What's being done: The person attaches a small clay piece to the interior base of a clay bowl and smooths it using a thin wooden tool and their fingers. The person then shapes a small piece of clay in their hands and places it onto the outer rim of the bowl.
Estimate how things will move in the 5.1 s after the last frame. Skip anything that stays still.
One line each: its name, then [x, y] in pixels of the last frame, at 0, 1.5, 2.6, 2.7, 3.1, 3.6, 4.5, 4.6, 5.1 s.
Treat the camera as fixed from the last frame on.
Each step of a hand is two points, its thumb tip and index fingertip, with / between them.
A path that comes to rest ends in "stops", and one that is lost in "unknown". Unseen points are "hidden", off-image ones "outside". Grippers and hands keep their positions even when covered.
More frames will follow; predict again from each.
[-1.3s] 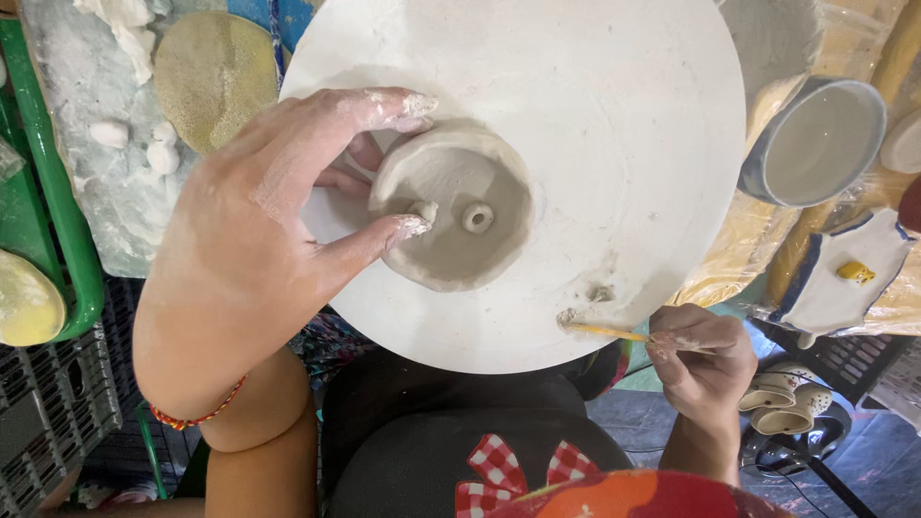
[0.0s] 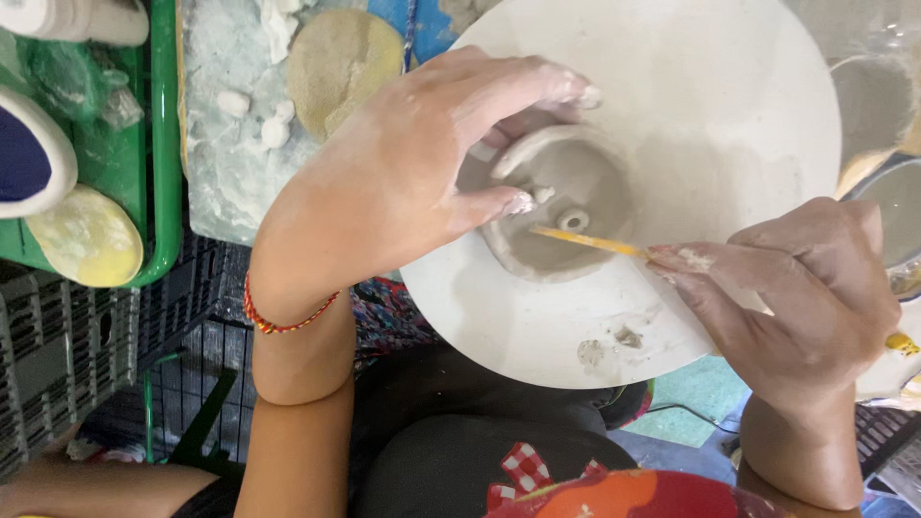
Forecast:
thin yellow-handled clay tool: [597, 243] [589, 236] [590, 240] [585, 235] [624, 230] [666, 337] [595, 374] [601, 372] [592, 368]
right hand: [658, 274]/[686, 253] [628, 268]/[670, 252] [632, 276]/[672, 259] [628, 271]/[667, 254] [679, 261]/[722, 248] [730, 356]/[765, 353] [624, 390]/[655, 395] [631, 389]/[661, 396] [625, 378]/[651, 382]

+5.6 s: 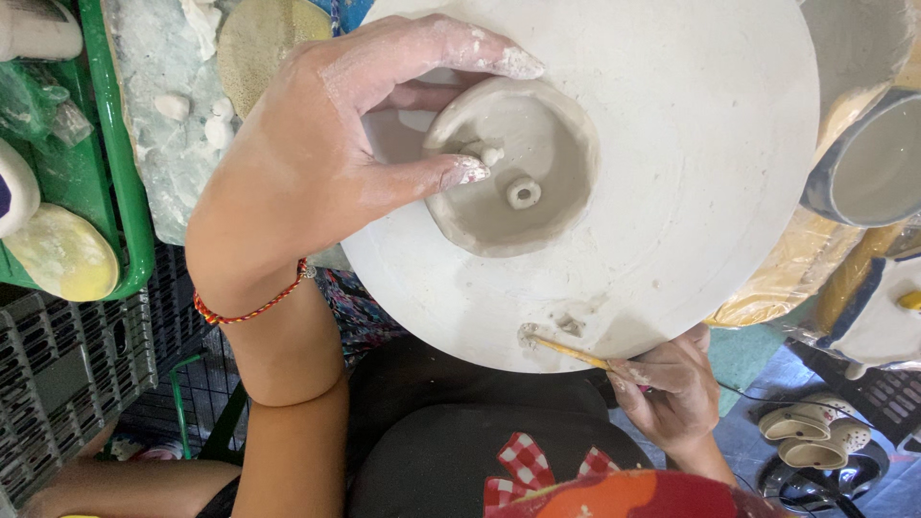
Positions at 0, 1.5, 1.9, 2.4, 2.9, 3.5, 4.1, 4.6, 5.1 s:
thin yellow-handled clay tool: [576, 354] [557, 218] [545, 193] [546, 181] [549, 176] [569, 206] [539, 185] [567, 188] [553, 181]
left hand: [477, 171]/[478, 61] [445, 185]/[486, 78] [457, 177]/[490, 57] [459, 176]/[493, 56] [457, 174]/[489, 63] [461, 176]/[495, 57] stops
right hand: [608, 363]/[635, 367] [610, 230]/[650, 224] [584, 208]/[622, 196] [589, 198]/[623, 177] [599, 188]/[634, 183] [611, 226]/[647, 230] [593, 201]/[619, 193] [625, 207]/[651, 204] [602, 196]/[630, 199]

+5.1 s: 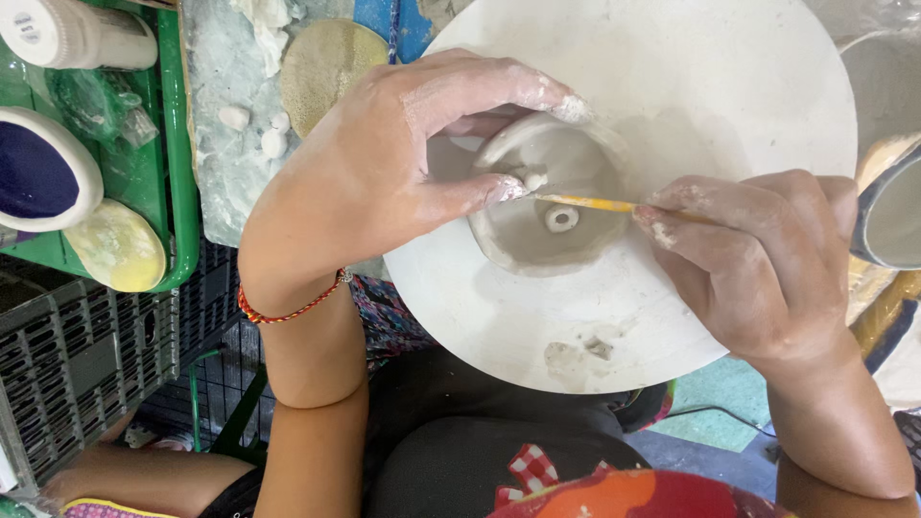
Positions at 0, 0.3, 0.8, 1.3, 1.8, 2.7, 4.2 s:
thin yellow-handled clay tool: [596, 204] [615, 207] [593, 198] [612, 181] [599, 205] [606, 192] [681, 347]
left hand: [516, 194]/[563, 91] [517, 199]/[566, 91] [516, 197]/[566, 99] [523, 197]/[570, 95] [523, 198]/[571, 97] [523, 193]/[564, 102] [561, 412]/[604, 383]
right hand: [642, 221]/[672, 226] [667, 230]/[699, 228] [646, 221]/[674, 195] [665, 205]/[713, 190] [648, 219]/[685, 200] [666, 210]/[681, 210] [729, 331]/[748, 359]

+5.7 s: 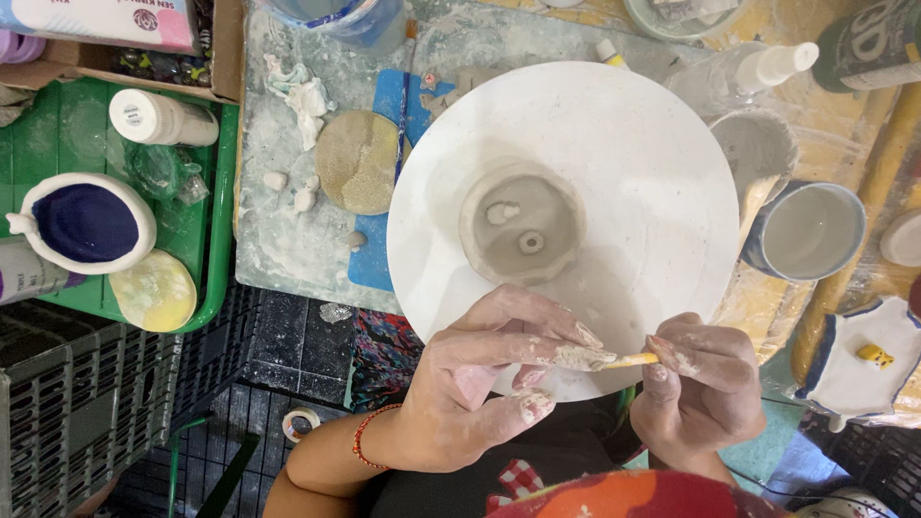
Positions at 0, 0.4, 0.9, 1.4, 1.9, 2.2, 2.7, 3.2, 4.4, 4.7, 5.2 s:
thin yellow-handled clay tool: [633, 360] [639, 380] [633, 365] [632, 354] [633, 333] [654, 312] [558, 242] [541, 229] [565, 228] [545, 234] [543, 232]
left hand: [542, 400]/[565, 365] [530, 388]/[540, 351] [541, 389]/[548, 351] [536, 376]/[551, 335] [543, 363]/[570, 319] [530, 346]/[543, 299] [471, 231]/[424, 144] [478, 214]/[455, 115] [486, 205]/[481, 115] [480, 207]/[477, 125] [479, 209]/[481, 126]
right hand: [655, 357]/[674, 349] [681, 374]/[679, 369] [674, 366]/[676, 356] [673, 353]/[673, 346] [672, 345]/[691, 345] [684, 320]/[693, 323] [595, 256]/[599, 244] [585, 247]/[580, 232] [621, 246]/[628, 238] [590, 264]/[597, 249] [579, 257]/[588, 250]

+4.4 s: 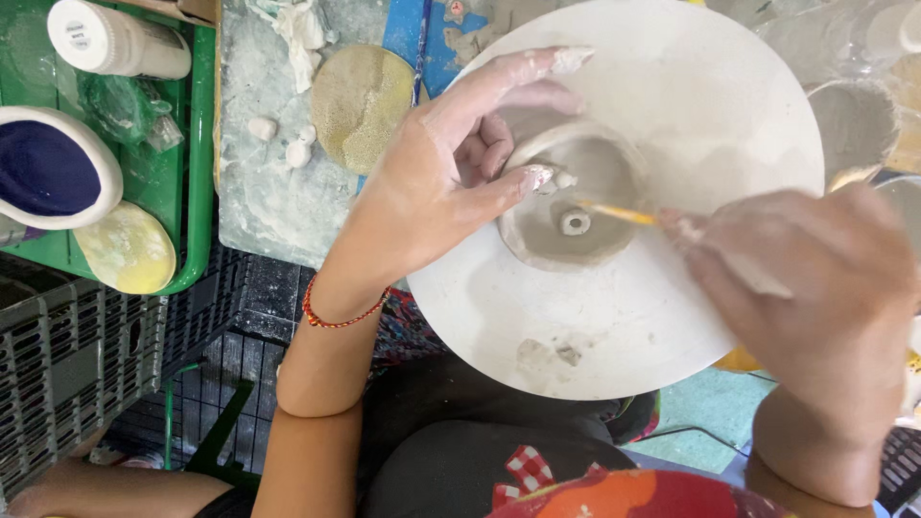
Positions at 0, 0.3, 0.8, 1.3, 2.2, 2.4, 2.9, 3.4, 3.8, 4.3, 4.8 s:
thin yellow-handled clay tool: [622, 214] [596, 220] [596, 219] [582, 227] [588, 230] [575, 227] [598, 228] [593, 234] [625, 202] [639, 183] [649, 198]
small grey clay bowl: [571, 196] [571, 196] [571, 196] [571, 196] [571, 196] [571, 196] [571, 196] [569, 195] [591, 189] [597, 185] [598, 184]
left hand: [533, 181]/[547, 67] [524, 184]/[538, 80] [524, 187]/[544, 82] [520, 187]/[539, 84] [526, 187]/[538, 81] [526, 187]/[541, 86] [522, 188]/[538, 80] [537, 181]/[554, 77] [562, 173]/[625, 58] [584, 170]/[664, 57] [582, 165]/[667, 53]
right hand: [688, 243]/[702, 236] [645, 259]/[663, 246] [635, 251]/[654, 248] [621, 258]/[642, 262] [626, 267]/[655, 276] [609, 265]/[628, 265] [629, 274]/[646, 279] [636, 261]/[654, 260] [677, 228]/[696, 217] [695, 202]/[722, 196] [703, 230]/[732, 230]

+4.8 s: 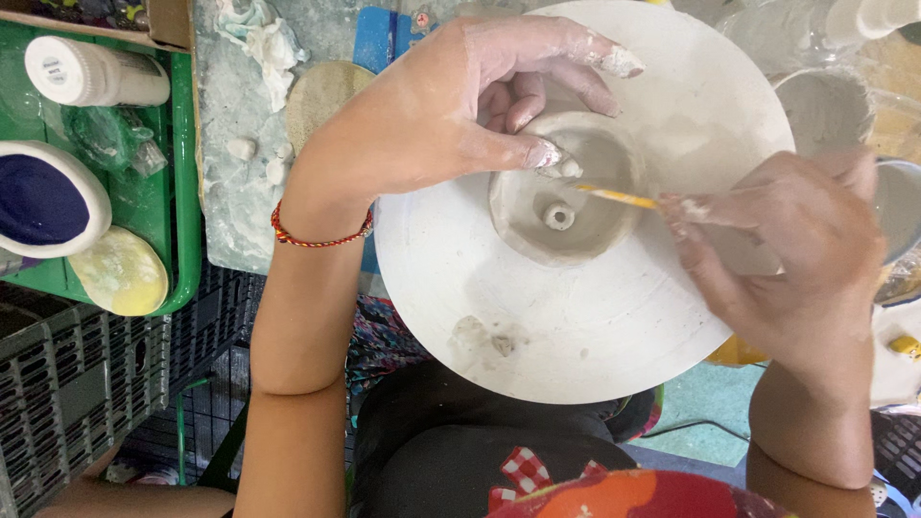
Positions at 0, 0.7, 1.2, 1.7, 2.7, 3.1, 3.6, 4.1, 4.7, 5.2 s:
thin yellow-handled clay tool: [623, 197] [620, 198] [635, 174] [635, 334] [531, 310] [523, 299] [525, 312] [537, 324] [718, 277] [728, 300]
round white pottery turntable: [586, 200] [586, 200] [586, 200] [586, 200] [567, 198] [568, 197] [568, 198] [569, 199] [581, 219] [586, 202]
small grey clay bowl: [566, 189] [566, 189] [566, 189] [566, 189] [566, 189] [566, 189] [566, 189] [566, 189] [624, 205] [647, 227]
left hand: [550, 169]/[620, 57] [551, 171]/[612, 60] [549, 169]/[621, 60] [476, 287]/[476, 238] [457, 370]/[479, 262] [455, 369]/[471, 258] [457, 371]/[470, 255] [457, 369]/[470, 250] [467, 202]/[493, 107] [616, 330]/[676, 213]
right hand: [677, 226]/[704, 225] [665, 235]/[692, 235] [703, 212]/[718, 198] [686, 342]/[704, 337] [579, 322]/[579, 310] [572, 309]/[570, 297] [574, 319]/[576, 306] [574, 322]/[581, 316] [772, 290]/[798, 300] [774, 303]/[801, 316]

